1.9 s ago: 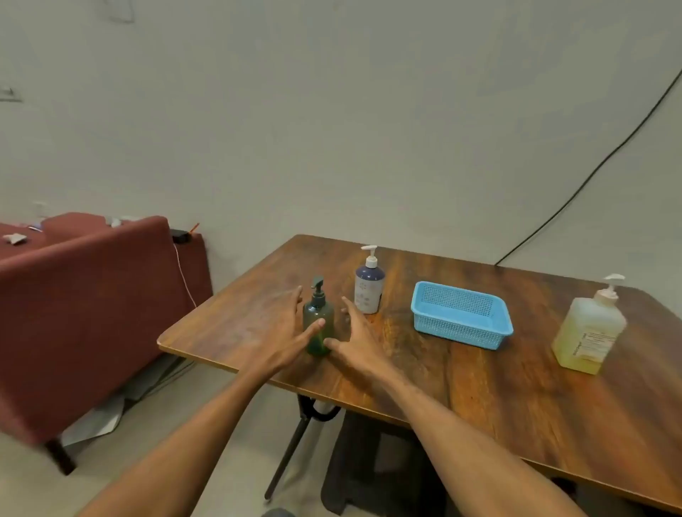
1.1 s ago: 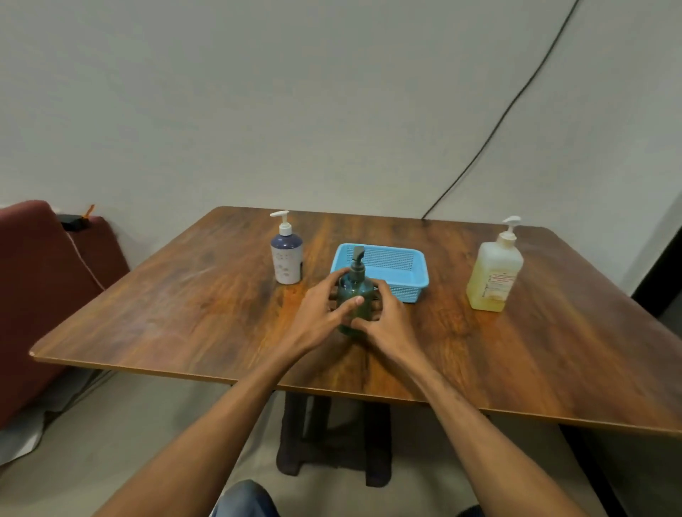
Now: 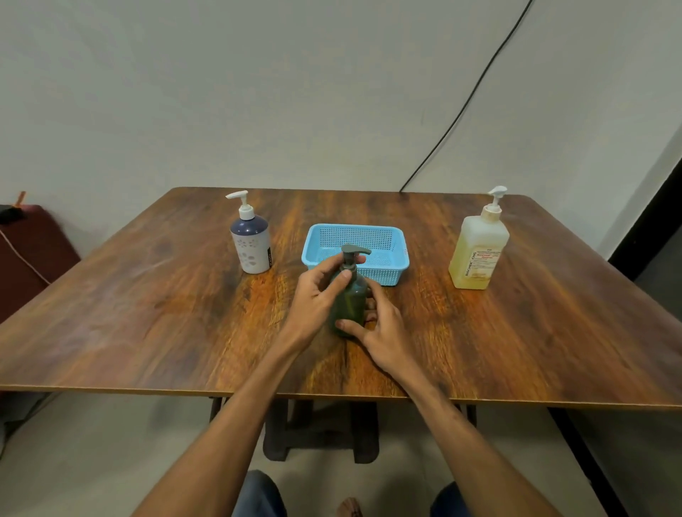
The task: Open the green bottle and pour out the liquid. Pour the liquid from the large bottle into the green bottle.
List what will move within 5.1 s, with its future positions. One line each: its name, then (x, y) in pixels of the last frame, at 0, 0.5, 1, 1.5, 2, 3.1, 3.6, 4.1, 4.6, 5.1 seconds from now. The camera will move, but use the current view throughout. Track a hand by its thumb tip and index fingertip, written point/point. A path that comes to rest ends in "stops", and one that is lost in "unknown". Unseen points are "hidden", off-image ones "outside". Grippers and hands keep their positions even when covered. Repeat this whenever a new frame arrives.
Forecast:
green pump with yellow tube: (350, 262) (349, 263) (349, 262) (311, 218) (249, 230) (285, 313) (286, 320) stops
large bottle of yellow liquid: (478, 252) (478, 252) (478, 252) (478, 252) (478, 252) (478, 252) (478, 252) (478, 252) (460, 272) (426, 298)
white pump with tube: (493, 206) (493, 206) (493, 206) (493, 206) (493, 206) (493, 206) (493, 206) (494, 206) (475, 223) (439, 249)
left hand: (346, 272)/(351, 254) (347, 279)/(343, 256) (349, 277)/(344, 254) (322, 231)/(303, 215) (263, 243)/(234, 225) (319, 315)/(293, 278) (410, 305)/(397, 269) (460, 270)/(443, 238) (440, 289)/(422, 255) (422, 340)/(391, 284)
right hand: (337, 319)/(358, 276) (337, 320)/(359, 276) (338, 320)/(359, 277) (336, 321)/(358, 277) (337, 321)/(359, 278) (335, 324)/(361, 278) (422, 284)/(437, 260) (456, 253)/(510, 229) (441, 275)/(477, 251) (403, 307)/(440, 275)

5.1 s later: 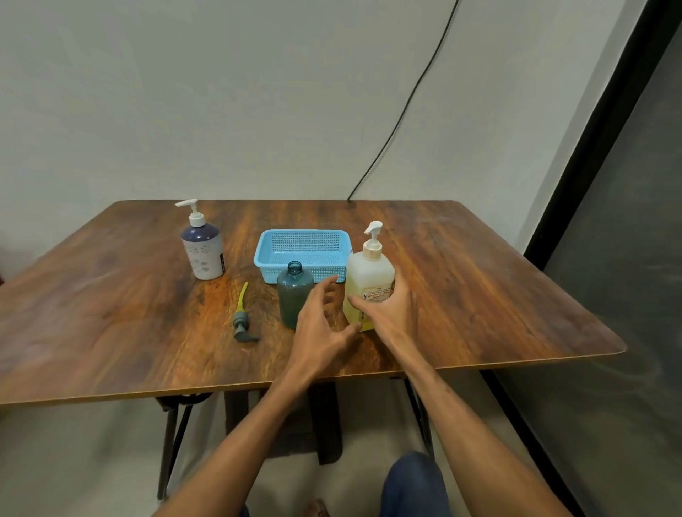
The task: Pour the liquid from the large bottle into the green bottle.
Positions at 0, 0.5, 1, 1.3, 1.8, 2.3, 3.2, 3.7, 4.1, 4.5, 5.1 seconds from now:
white pump with tube: (373, 243) (372, 243) (372, 241) (371, 242) (372, 242) (371, 240) (378, 219) (400, 186) (441, 161) (417, 248) (399, 300)
left hand: (364, 323)/(335, 277) (388, 292)/(350, 246) (381, 286)/(353, 247) (379, 288)/(351, 249) (382, 289)/(355, 249) (382, 287)/(353, 248) (379, 289)/(350, 248) (379, 288)/(357, 245) stops
right hand: (346, 296)/(377, 266) (363, 257)/(382, 239) (366, 252)/(367, 243) (357, 253)/(368, 243) (366, 252)/(374, 235) (365, 251)/(372, 233) (372, 226)/(372, 210) (391, 195)/(395, 175) (429, 168)/(435, 150) (408, 252)/(414, 240) (390, 303)/(394, 292)

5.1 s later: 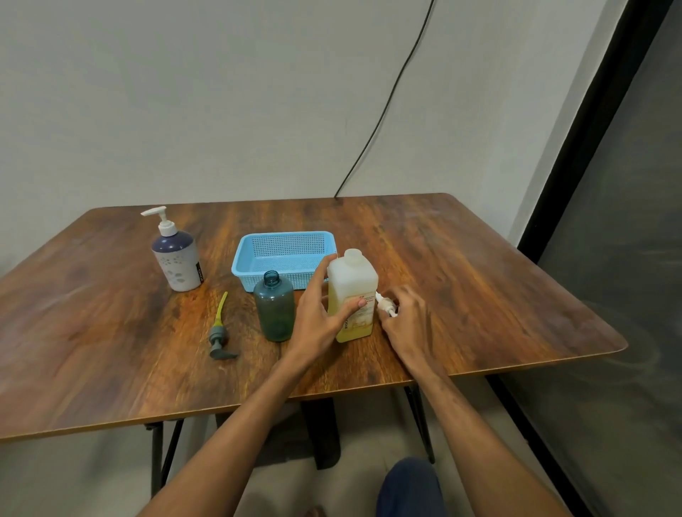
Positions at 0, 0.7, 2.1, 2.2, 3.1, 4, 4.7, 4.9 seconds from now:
large bottle of yellow liquid: (352, 297) (351, 297) (328, 276) (329, 275) (338, 268) (342, 266) stops
white pump with tube: (386, 306) hidden (348, 332) stops
left hand: (366, 296)/(335, 250) (329, 318)/(319, 292) (290, 313)/(258, 269) (292, 313)/(259, 268) (294, 313)/(265, 269) stops
right hand: (378, 308)/(382, 296) (326, 319)/(357, 262) (323, 305)/(322, 243) (326, 303)/(322, 241) (336, 294)/(321, 238) stops

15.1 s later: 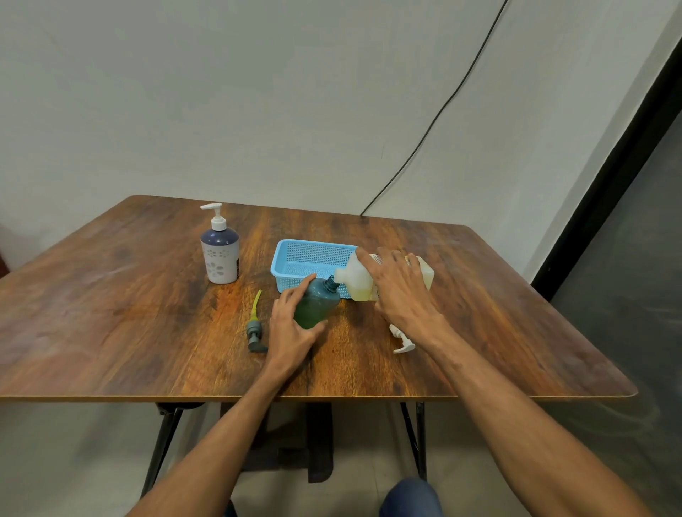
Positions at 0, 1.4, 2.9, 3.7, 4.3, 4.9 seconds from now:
large bottle of yellow liquid: (383, 276) (382, 276) (382, 276) (382, 276) (365, 281) (368, 302)
right hand: (375, 299)/(361, 248) (374, 297)/(361, 246) (372, 297)/(360, 247) (374, 299)/(360, 246) (354, 312)/(365, 252) (346, 317)/(374, 270)

